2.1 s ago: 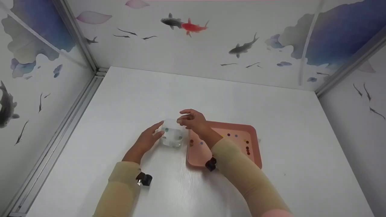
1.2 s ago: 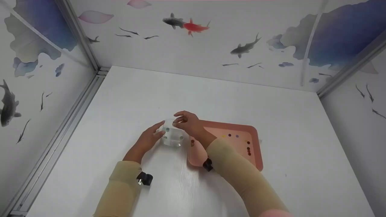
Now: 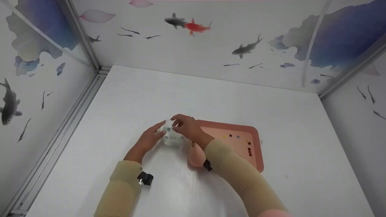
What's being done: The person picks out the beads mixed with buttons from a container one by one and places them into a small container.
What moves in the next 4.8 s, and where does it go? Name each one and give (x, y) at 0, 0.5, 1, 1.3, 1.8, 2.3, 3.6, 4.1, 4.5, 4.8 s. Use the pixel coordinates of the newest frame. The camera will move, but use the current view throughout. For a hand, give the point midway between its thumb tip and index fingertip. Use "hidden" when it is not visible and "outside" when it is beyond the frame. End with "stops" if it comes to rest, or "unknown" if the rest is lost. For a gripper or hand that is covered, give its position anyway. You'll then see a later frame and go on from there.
green bead: (173, 128) (172, 129) (173, 133) hidden hidden hidden (183, 135) stops
right hand: (175, 125) (175, 126) (175, 124) (176, 123) (180, 123) (185, 125) (197, 123) stops

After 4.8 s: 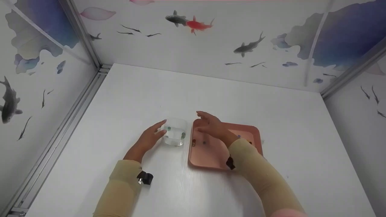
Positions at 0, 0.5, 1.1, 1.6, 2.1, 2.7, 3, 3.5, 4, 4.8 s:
right hand: (199, 121) (199, 121) (199, 125) (198, 129) (197, 132) (197, 135) stops

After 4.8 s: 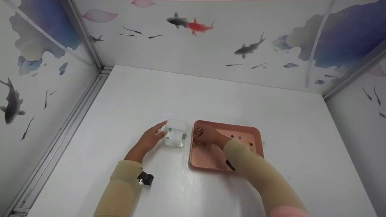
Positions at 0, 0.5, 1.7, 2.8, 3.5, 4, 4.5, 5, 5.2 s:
dark brown bead: (195, 142) (196, 139) (199, 132) (195, 125) (191, 123) (187, 123) (185, 124) (182, 124) (181, 125)
right hand: (198, 138) (199, 136) (203, 125) (199, 120) (196, 119) (192, 119) (190, 120) (187, 121) (186, 121)

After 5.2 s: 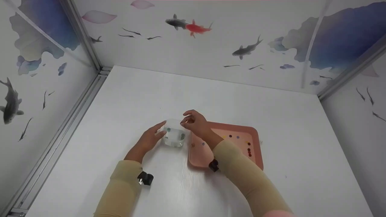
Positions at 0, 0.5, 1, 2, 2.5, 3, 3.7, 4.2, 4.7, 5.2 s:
dark brown bead: (181, 124) (178, 124) (176, 126) (183, 131) stops
right hand: (185, 121) (182, 121) (180, 123) (177, 125) (178, 124) (179, 122) (186, 123) (192, 123) (196, 123) (198, 124)

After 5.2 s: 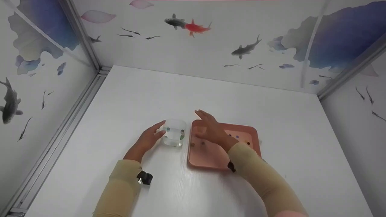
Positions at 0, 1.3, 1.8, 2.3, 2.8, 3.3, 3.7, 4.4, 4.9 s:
right hand: (198, 123) (199, 124) (198, 129) (196, 131) (195, 134) (194, 137) (194, 137) (194, 141) (193, 141)

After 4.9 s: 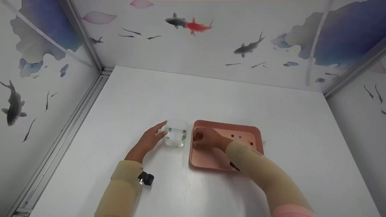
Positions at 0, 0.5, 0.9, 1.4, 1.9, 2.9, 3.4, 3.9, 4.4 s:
amber bead: (194, 144) (194, 144) (194, 144) (195, 143) (197, 138) (200, 128) (201, 125) (198, 122) (195, 121)
right hand: (195, 142) (195, 141) (196, 141) (197, 140) (200, 136) (203, 126) (204, 122) (202, 119) (199, 119)

